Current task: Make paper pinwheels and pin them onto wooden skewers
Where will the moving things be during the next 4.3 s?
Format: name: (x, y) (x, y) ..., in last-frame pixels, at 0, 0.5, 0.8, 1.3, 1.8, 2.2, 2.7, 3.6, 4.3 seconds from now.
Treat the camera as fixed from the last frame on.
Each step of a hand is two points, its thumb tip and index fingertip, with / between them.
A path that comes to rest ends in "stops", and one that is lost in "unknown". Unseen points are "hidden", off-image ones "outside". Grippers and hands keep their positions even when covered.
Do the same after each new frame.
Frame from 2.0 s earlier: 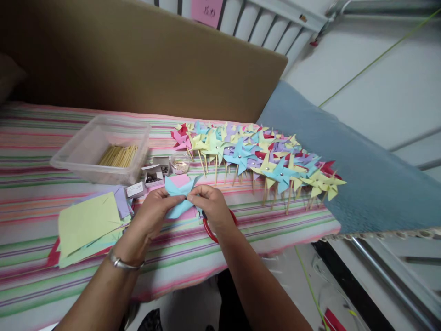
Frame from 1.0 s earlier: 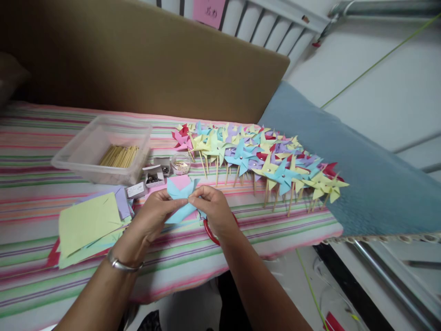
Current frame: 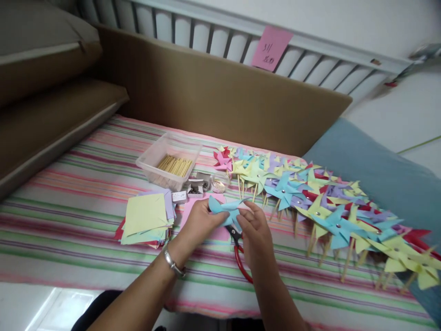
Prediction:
light blue paper pinwheel: (229, 212) (231, 209) (200, 198) (139, 175) (160, 182) (223, 222) (250, 223) (247, 219) (246, 219)
wooden skewer: hidden hidden hidden hidden (193, 136) (227, 215) (234, 213) (248, 210) (247, 211)
right hand: (238, 215)/(243, 203) (242, 206)/(237, 204) (170, 166)/(169, 165) unknown

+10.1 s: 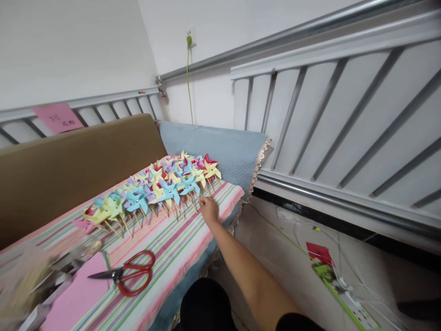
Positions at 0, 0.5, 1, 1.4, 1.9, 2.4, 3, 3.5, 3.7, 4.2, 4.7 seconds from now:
pale yellow paper square: hidden hidden outside outside outside outside outside outside outside outside (78, 283)
right hand: (200, 201)/(199, 202) (200, 203)/(202, 199) (191, 235)/(191, 231) (121, 282)/(116, 283) (128, 281)/(118, 274) (125, 277)/(123, 271) (128, 275)/(125, 271) (129, 273)/(125, 270) (129, 273)/(125, 271) (92, 276)/(95, 272) (92, 268)/(99, 266)

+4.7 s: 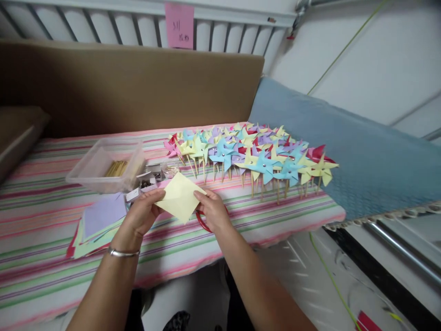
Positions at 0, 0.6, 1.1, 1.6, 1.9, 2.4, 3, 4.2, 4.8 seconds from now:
red-handled scissors: (199, 213) (199, 213) (195, 208) (204, 203) (203, 206) (180, 234) (178, 237) (173, 233) (172, 233)
pale yellow paper square: (181, 197) (169, 194) (149, 188) (141, 183) (143, 191) (136, 193) (137, 198) stops
left hand: (167, 190)/(171, 188) (170, 192)/(168, 186) (153, 187)/(149, 182) (144, 183)/(144, 177) (147, 191)/(147, 184) (139, 193)/(140, 188) (140, 197)/(143, 193) (144, 200)/(149, 190) (144, 201)/(148, 192)
right hand: (194, 192)/(193, 194) (185, 190)/(183, 192) (205, 218)/(200, 203) (208, 209)/(207, 195) (194, 218)/(193, 210) (176, 241)/(178, 240) (174, 244)/(175, 246) (169, 240)/(171, 240) (168, 240)/(171, 240)

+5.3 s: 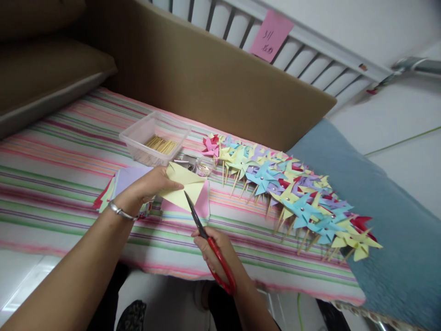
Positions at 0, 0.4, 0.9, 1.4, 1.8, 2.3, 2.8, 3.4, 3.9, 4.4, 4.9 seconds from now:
red-handled scissors: (204, 234) (208, 240) (270, 276) (271, 253) (245, 196) (212, 212) (207, 216) (205, 214) (219, 214) (238, 200) (248, 198)
pale yellow paper square: (183, 186) (177, 181) (192, 275) (218, 262) (214, 186) (185, 166) (184, 168) (185, 168) (181, 167) (212, 207) (219, 192)
left hand: (187, 188)/(189, 180) (180, 184)/(181, 176) (194, 281)/(197, 261) (197, 253)/(199, 244) (221, 190)/(213, 181) (189, 169)/(185, 164) (188, 170)/(185, 166) (189, 170)/(185, 168) (185, 169)/(183, 165) (215, 206)/(213, 205) (225, 193)/(223, 187)
right hand: (194, 237)/(193, 240) (202, 249)/(198, 244) (238, 297)/(244, 256) (246, 264)/(252, 238) (230, 198)/(236, 188) (203, 214)/(199, 210) (196, 219)/(194, 218) (193, 216)/(191, 217) (211, 218)/(209, 209) (224, 206)/(228, 192) (233, 197)/(238, 190)

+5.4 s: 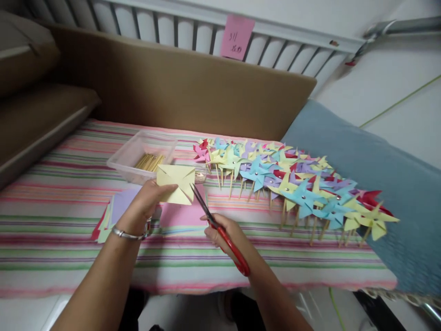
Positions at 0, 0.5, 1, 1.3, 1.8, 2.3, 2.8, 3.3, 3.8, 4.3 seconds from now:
red-handled scissors: (214, 223) (210, 228) (208, 227) (208, 227) (207, 226) (233, 220) (234, 204) (229, 200) (212, 224) (208, 226)
pale yellow paper square: (176, 185) (178, 186) (179, 187) (179, 187) (177, 186) (178, 188) (209, 214) (201, 194) (176, 186) (178, 186)
left hand: (182, 186)/(180, 183) (182, 187)/(183, 179) (182, 188)/(183, 180) (182, 188)/(182, 183) (181, 187)/(182, 179) (182, 190)/(182, 184) (209, 213)/(211, 212) (206, 194)/(205, 188) (181, 186)/(180, 182) (181, 187)/(181, 182)
right hand: (204, 229)/(201, 220) (198, 235)/(198, 232) (196, 234)/(197, 232) (196, 234)/(197, 233) (196, 234)/(197, 235) (225, 230)/(220, 214) (223, 213)/(222, 199) (216, 205)/(220, 194) (202, 232)/(200, 226) (198, 234)/(198, 233)

